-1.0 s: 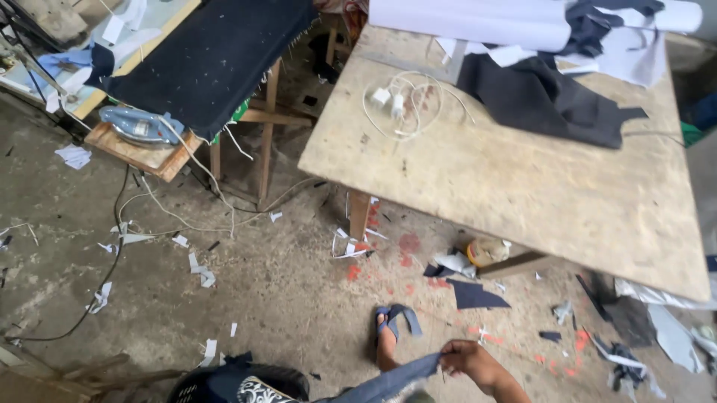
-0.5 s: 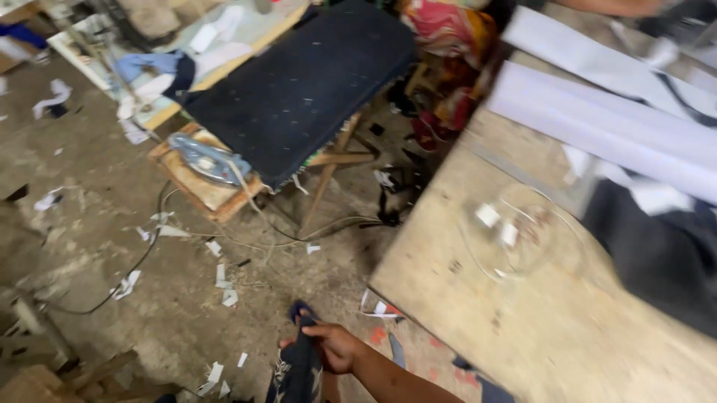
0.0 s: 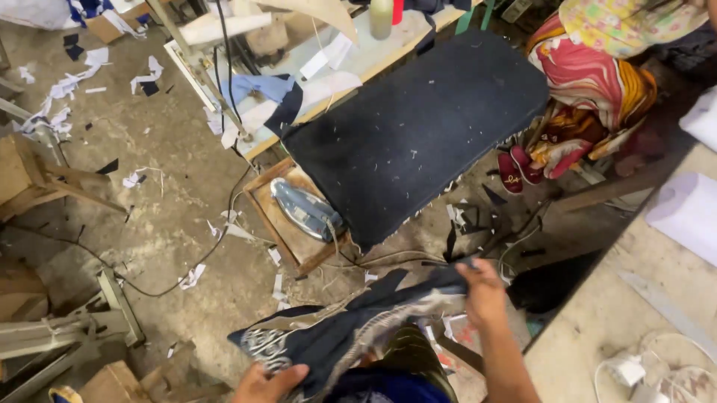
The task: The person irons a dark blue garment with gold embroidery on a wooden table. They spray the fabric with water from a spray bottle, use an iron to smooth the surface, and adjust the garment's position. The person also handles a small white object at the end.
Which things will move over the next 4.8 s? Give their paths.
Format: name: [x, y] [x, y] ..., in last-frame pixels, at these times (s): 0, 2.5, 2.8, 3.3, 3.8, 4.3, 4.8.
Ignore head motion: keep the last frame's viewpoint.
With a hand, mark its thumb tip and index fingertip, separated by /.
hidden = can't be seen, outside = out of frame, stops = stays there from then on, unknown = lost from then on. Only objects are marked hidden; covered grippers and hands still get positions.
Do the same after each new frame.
dark blue embroidered garment: [347, 327] [450, 8] [413, 106] [402, 138] [418, 109] [405, 144] [403, 135]
left hand: [304, 368]/[282, 383] [368, 17]/[358, 9] [364, 196]/[365, 203] [329, 179]/[321, 189] [342, 166]/[341, 172] [338, 195]/[333, 205] [339, 200]/[322, 198]
right hand: [462, 267]/[468, 260] outside [518, 101]/[513, 95] [451, 77]/[449, 64] [475, 37]/[473, 37] [477, 111]/[480, 107] [454, 90]/[455, 69]

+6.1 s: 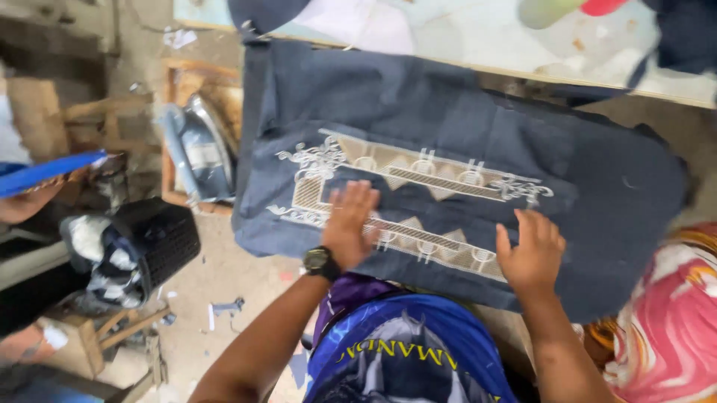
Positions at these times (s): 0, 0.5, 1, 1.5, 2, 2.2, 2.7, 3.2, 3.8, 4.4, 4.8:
dark blue embroidered garment: [398, 179] [414, 170] [383, 172] [390, 169] [387, 172] [392, 169] stops
blue and silver clothes iron: [197, 153] [197, 153] [197, 153] [197, 153] [197, 153] [197, 153] [197, 153] [197, 153] [197, 153] [197, 153] [212, 149]
pale spray bottle with green and white nozzle: [549, 9] [549, 9] [549, 9] [549, 9] [549, 9] [549, 9] [549, 9] [549, 9] [549, 9] [547, 86] [451, 329]
left hand: [380, 225]/[375, 191] [412, 228]/[389, 187] [414, 241]/[398, 195] [392, 222]/[363, 185] [440, 238]/[442, 197] [443, 241]/[443, 199] [422, 219]/[413, 185] [411, 228]/[405, 193] [409, 237]/[390, 191] [262, 175]/[220, 162] [197, 97]/[179, 107]
right hand: [502, 229]/[518, 214] [522, 230]/[528, 219] [527, 220]/[533, 223] [438, 236]/[464, 206] [540, 180]/[591, 167] [557, 164]/[557, 165] [429, 238]/[448, 203] [395, 240]/[411, 204] [505, 182]/[545, 159] [614, 24]/[622, 33] [473, 281]/[465, 282]

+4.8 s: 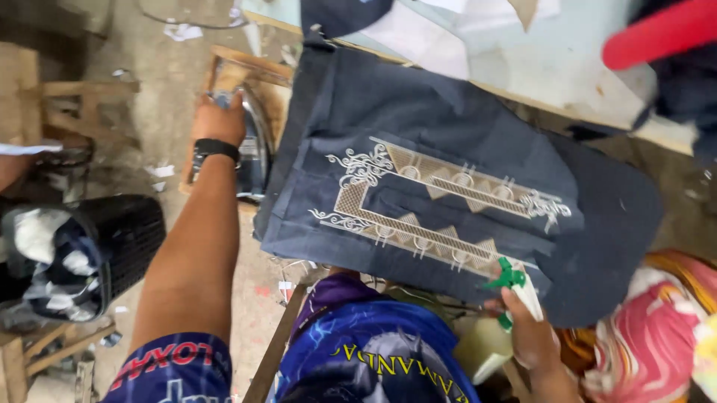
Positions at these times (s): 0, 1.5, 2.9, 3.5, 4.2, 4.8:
blue and silver clothes iron: [241, 146] [241, 144] [213, 141] [175, 245] [227, 283] [342, 311]
pale spray bottle with green and white nozzle: [495, 334] [479, 337] [461, 319] [433, 303] [446, 314] [592, 49]
left hand: [240, 91]/[213, 98] [236, 99]/[223, 75] [201, 133]/[194, 147] [160, 247]/[155, 261] [216, 290]/[211, 307] [335, 333]/[333, 347]
right hand: [505, 290]/[492, 291] [520, 301]/[523, 303] [498, 280]/[488, 292] [451, 260]/[458, 267] [448, 258]/[456, 275] [615, 3]/outside

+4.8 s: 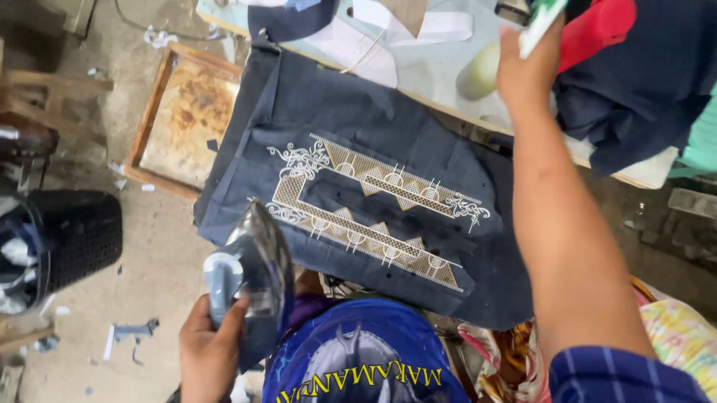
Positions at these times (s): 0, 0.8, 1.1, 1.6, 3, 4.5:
blue and silver clothes iron: [253, 282] [424, 239] [470, 240] [475, 254] [371, 200] [348, 194]
left hand: [242, 301]/[239, 315] [440, 275]/[432, 250] [487, 324]/[492, 280] [406, 257]/[406, 222] [283, 161]/[278, 166] [285, 161]/[279, 164]
right hand: [507, 28]/[553, 3] [433, 253]/[453, 213] [482, 254]/[486, 247] [461, 258]/[468, 238] [342, 205]/[365, 191] [328, 195]/[353, 182]

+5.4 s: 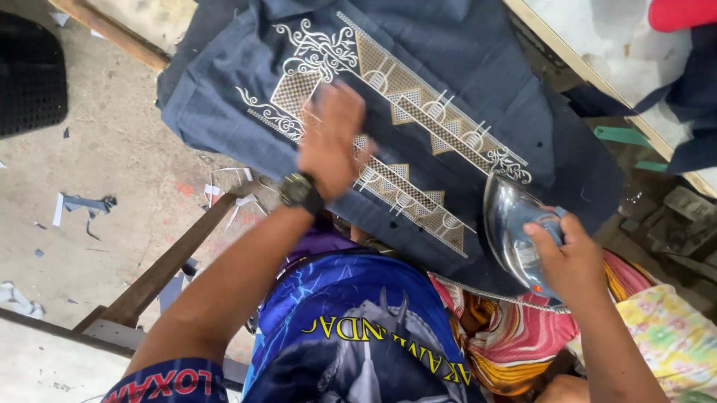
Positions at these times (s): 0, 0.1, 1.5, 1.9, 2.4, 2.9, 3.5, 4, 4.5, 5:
blue and silver clothes iron: [527, 237] [530, 245] [510, 272] [510, 266] [498, 221] [490, 213] [481, 205] [396, 135] [386, 127] [374, 123]
left hand: [372, 143]/[359, 93] [411, 197]/[411, 148] [475, 217]/[479, 224] [483, 214]/[476, 218] [378, 140]/[361, 104] [389, 134]/[344, 86] [359, 106]/[311, 65] [337, 78]/[295, 43] [326, 74]/[290, 38] [319, 73]/[293, 39]
right hand: [534, 228]/[542, 219] [540, 234]/[548, 228] [514, 281]/[529, 253] [502, 272]/[526, 245] [474, 233]/[498, 209] [474, 228]/[494, 180] [468, 221]/[485, 187] [378, 149]/[401, 120] [368, 142]/[394, 107] [358, 135]/[386, 109]

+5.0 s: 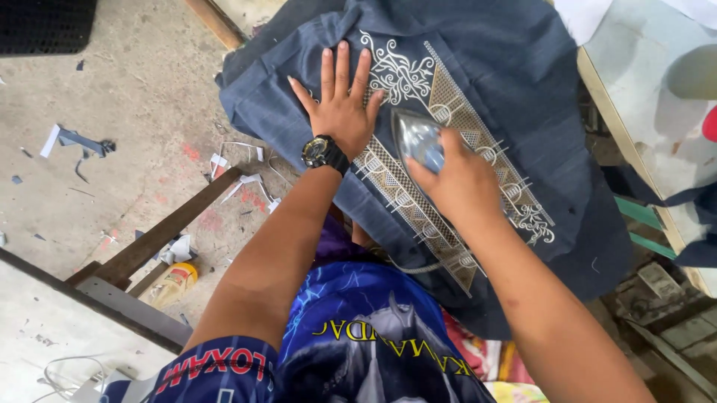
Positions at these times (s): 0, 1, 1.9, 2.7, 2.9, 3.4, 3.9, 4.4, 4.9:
dark blue embroidered garment: [437, 140] [437, 140] [437, 140] [437, 140] [437, 140] [437, 140] [438, 151] [423, 149] [422, 128]
blue and silver clothes iron: [428, 154] [483, 211] [494, 241] [538, 299] [556, 313] [516, 285] [551, 349] [546, 326] [551, 317]
left hand: [383, 90]/[367, 51] [402, 109]/[365, 51] [430, 190]/[430, 143] [437, 161]/[402, 113] [453, 226]/[458, 175] [453, 240]/[472, 203] [477, 230]/[485, 233] [331, 191]/[348, 194] [305, 113]/[317, 95]
right hand: [410, 163]/[442, 144] [470, 223]/[498, 201] [475, 250]/[499, 230] [531, 312]/[548, 295] [541, 324]/[559, 308] [502, 297]/[528, 278] [564, 343]/[570, 343] [554, 318]/[568, 313] [582, 302]/[600, 305]

